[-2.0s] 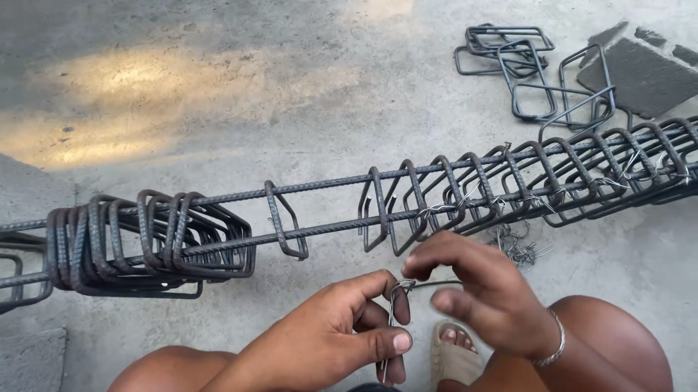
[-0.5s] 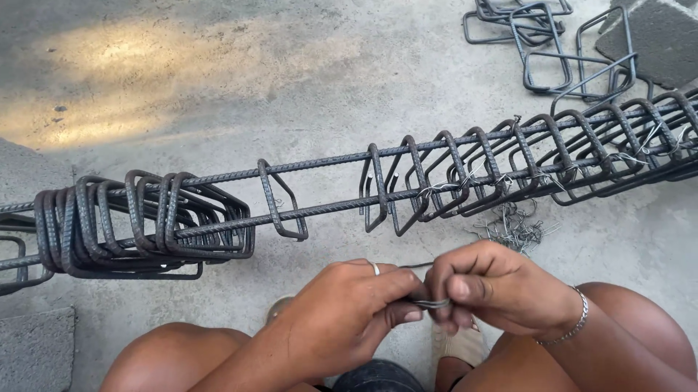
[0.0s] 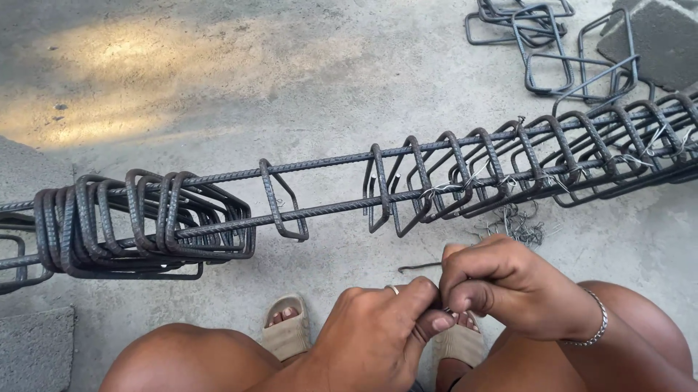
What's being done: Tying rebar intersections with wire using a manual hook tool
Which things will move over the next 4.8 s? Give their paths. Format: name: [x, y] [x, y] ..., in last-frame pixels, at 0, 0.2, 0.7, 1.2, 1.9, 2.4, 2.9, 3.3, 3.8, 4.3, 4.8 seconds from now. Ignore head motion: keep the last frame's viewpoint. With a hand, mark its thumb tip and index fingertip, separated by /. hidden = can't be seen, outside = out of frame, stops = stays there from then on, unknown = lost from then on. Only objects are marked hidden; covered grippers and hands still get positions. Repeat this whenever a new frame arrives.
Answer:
looped silver tie wire: [447, 311] [445, 317] [422, 301] [409, 289] [406, 272] [417, 243] [427, 248] [417, 254] [424, 268] [426, 254] [420, 252]
left hand: [441, 315]/[437, 311] [421, 332]/[423, 335] [387, 311]/[395, 315] [395, 296]/[392, 294] [390, 293]/[398, 298] [399, 269]/[405, 272] [408, 263]/[426, 257] [414, 269]/[411, 269] [419, 286]/[410, 288] [410, 276]/[405, 277] [407, 261]/[414, 266]
right hand: [447, 303]/[462, 316] [441, 327]/[463, 320] [458, 266]/[437, 278] [409, 293]/[425, 301] [418, 286]/[420, 288] [474, 220]/[456, 206] [452, 239]/[440, 226] [432, 248]/[421, 238] [431, 262]/[431, 270] [442, 262]/[436, 272] [434, 246]/[438, 237]

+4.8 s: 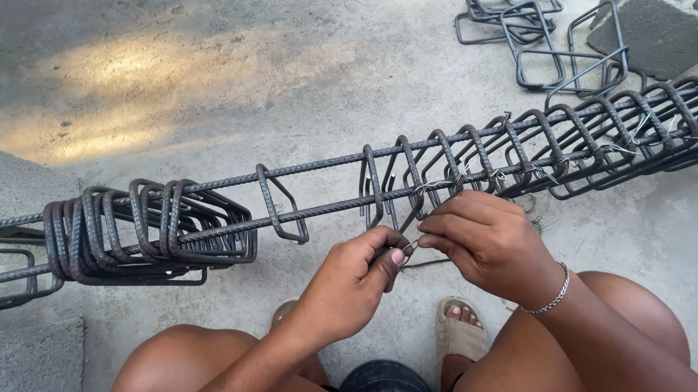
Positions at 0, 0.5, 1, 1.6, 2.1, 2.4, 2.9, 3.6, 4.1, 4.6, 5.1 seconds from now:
looped silver tie wire: [410, 247] [410, 251] [408, 263] [404, 240] [416, 235] [415, 234] [411, 252] [394, 239] [342, 205] [367, 184] [389, 210]
rebar tying hook tool: [434, 261] [434, 261] [434, 261] [434, 261] [434, 261] [434, 261] [445, 257] [449, 256] [449, 281] [449, 341] [437, 335]
left hand: [398, 257]/[406, 262] [396, 260]/[404, 268] [393, 269]/[398, 272] [380, 244]/[385, 249] [389, 240]/[398, 242] [394, 247]/[419, 249] [379, 274]/[408, 272] [361, 264]/[392, 257] [317, 235]/[356, 221] [320, 232]/[363, 221] [351, 251]/[385, 239]
right hand: [423, 241]/[426, 232] [423, 231]/[432, 238] [433, 264]/[415, 252] [450, 232]/[432, 200] [440, 232]/[429, 211] [430, 227]/[424, 213] [420, 291]/[417, 280] [409, 282]/[409, 269] [418, 284]/[431, 287] [506, 294]/[485, 276] [622, 263]/[609, 250]

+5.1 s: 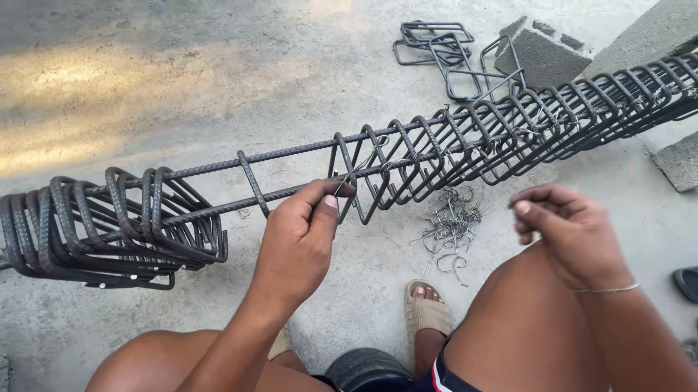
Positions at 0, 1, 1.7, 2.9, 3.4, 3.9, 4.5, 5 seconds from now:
looped silver tie wire: [358, 167] hidden [332, 214] [344, 182] [342, 177] [347, 193] [359, 186] [351, 183]
rebar tying hook tool: [407, 276] [387, 280] [457, 175] [433, 200] [433, 203] [387, 252] [440, 224] [409, 237]
left hand: [329, 202]/[355, 193] [307, 215]/[331, 208] [307, 238]/[326, 235] [322, 205]/[336, 202] [325, 206]/[325, 207] [337, 200]/[347, 214] [346, 228]/[354, 197] [347, 187]/[347, 182]
right hand: [526, 210]/[517, 203] [395, 316]/[385, 304] [515, 205]/[459, 193] [461, 219]/[418, 193] [466, 233]/[416, 195] [417, 312]/[388, 248] [471, 249]/[424, 219] [446, 287]/[402, 227]

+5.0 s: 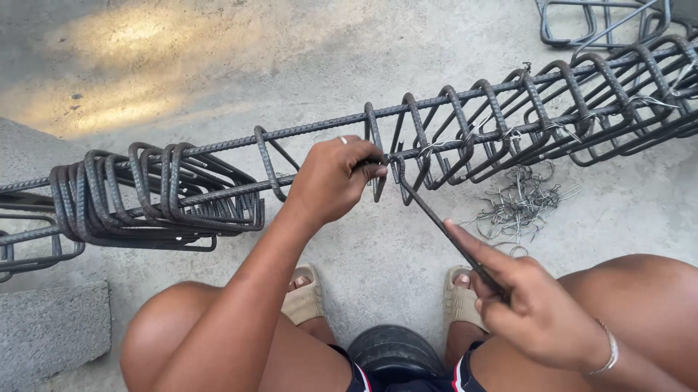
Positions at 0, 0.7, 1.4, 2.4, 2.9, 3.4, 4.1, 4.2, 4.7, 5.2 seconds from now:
rebar tying hook tool: [453, 237] [422, 243] [429, 237] [479, 154] [502, 150] [510, 145] [491, 141] stops
rectangular rebar stirrup: [278, 164] [278, 164] [278, 164] [278, 164] [278, 164] [278, 164] [281, 169] [280, 172] [291, 169] [333, 157]
left hand: [384, 167]/[386, 161] [409, 148]/[410, 148] [423, 147]/[419, 133] [389, 189]/[373, 100] [392, 190]/[376, 99] [391, 193]/[378, 100] [291, 212]/[270, 109] [293, 213]/[271, 110] [313, 209]/[290, 111] [354, 200]/[336, 101]
right hand: [491, 305]/[446, 223] [448, 325]/[437, 246] [445, 308]/[439, 232] [483, 249]/[494, 148] [505, 238]/[516, 147] [511, 234]/[528, 146] [498, 234]/[509, 144] [496, 234]/[507, 144] [498, 231]/[505, 146] [505, 235]/[513, 150]

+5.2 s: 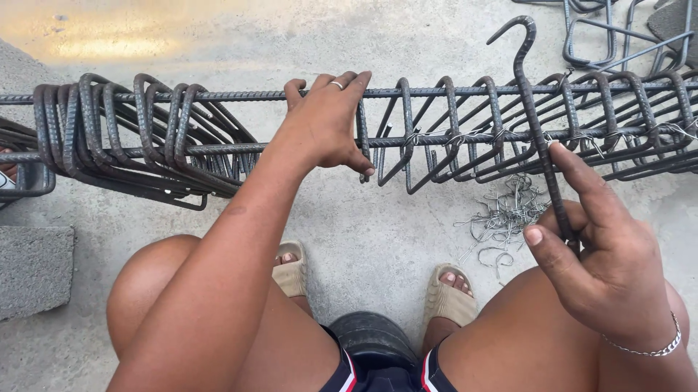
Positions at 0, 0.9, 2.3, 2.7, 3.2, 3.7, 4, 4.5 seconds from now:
rebar tying hook tool: [539, 139] [593, 140] [522, 254] [508, 252] [507, 253] [532, 259] [551, 264] [620, 296]
rectangular rebar stirrup: [362, 131] [368, 132] [369, 141] [370, 143] [373, 144] [372, 145] [375, 144] [382, 145]
left hand: [370, 180]/[368, 74] [372, 177]/[376, 73] [351, 187]/[345, 87] [356, 188]/[349, 91] [358, 190]/[355, 95] [358, 188]/[357, 94] [362, 187]/[360, 94] [367, 185]/[371, 98]
right hand: [535, 234]/[561, 147] [587, 224]/[625, 142] [516, 272]/[521, 255] [502, 270]/[506, 255] [510, 270]/[509, 255] [541, 282]/[535, 261] [564, 293]/[552, 265] [649, 347]/[615, 294]

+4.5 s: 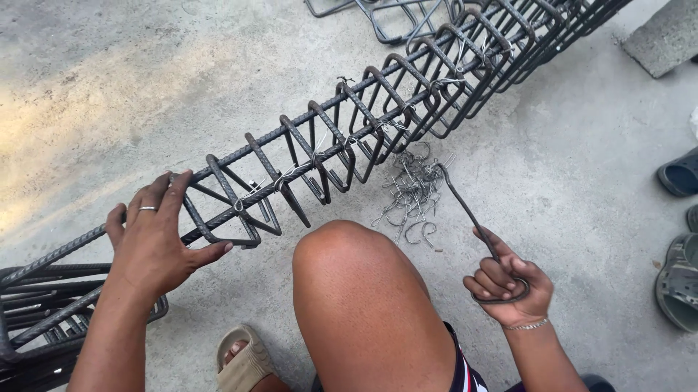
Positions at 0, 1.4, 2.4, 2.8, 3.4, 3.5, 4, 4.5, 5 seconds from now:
rebar tying hook tool: [480, 230] [220, 153] [319, 209] [336, 142] [389, 130] [403, 128] [393, 139] [386, 133] [256, 201]
rectangular rebar stirrup: [216, 216] [178, 220] stops
folded silver tie wire: [432, 172] [263, 263] [339, 259] [356, 243] [386, 204] [393, 194] [396, 197] [388, 203] [296, 282]
bent tie wire scrap: hidden hidden [329, 245] [315, 261] [306, 237] [307, 235] hidden hidden hidden
left hand: [232, 254]/[190, 176] [207, 249]/[248, 253] [317, 264]/[323, 260] [297, 266]/[306, 266] [267, 234]/[288, 242] [270, 234]/[290, 242] [327, 283]/[320, 283] [338, 288]/[344, 263] [276, 291]/[284, 297]
right hand: [515, 260]/[477, 229] [274, 281]/[266, 265] [338, 273]/[366, 268] [348, 257]/[367, 249] [386, 218]/[397, 223] [399, 210]/[405, 215] [420, 205]/[405, 206] [403, 215]/[394, 218] [302, 286]/[304, 284]

